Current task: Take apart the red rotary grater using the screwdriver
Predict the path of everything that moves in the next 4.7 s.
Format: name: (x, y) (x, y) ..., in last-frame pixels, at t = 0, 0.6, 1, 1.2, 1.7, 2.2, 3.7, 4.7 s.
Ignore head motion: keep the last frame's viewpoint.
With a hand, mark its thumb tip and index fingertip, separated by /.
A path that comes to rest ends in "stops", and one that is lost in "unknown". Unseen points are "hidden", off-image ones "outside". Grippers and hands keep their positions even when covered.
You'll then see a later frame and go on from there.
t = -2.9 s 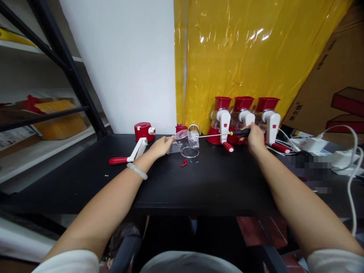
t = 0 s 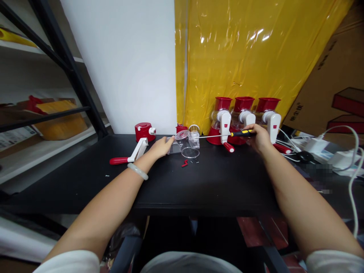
right hand: (249, 129)/(248, 129) (243, 126)/(245, 128) (244, 129)/(246, 126) (247, 130)/(248, 125) (251, 121)/(247, 127) (245, 128)/(247, 126) (244, 124)/(248, 126) (252, 119)/(249, 126)

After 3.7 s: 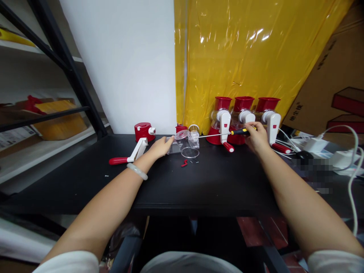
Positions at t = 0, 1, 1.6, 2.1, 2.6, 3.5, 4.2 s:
right hand: (244, 124)/(248, 126) (252, 119)/(249, 126) (252, 125)/(251, 124) (257, 129)/(253, 122) (252, 129)/(254, 123) unknown

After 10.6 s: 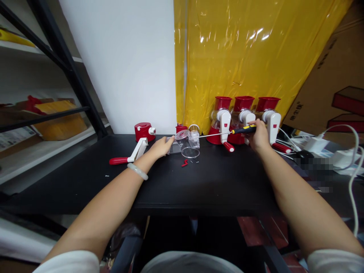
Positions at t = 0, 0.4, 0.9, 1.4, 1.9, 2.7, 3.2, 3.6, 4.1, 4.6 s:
right hand: (254, 120)/(252, 124) (246, 122)/(250, 123) (248, 128)/(250, 123) (255, 122)/(252, 123) unknown

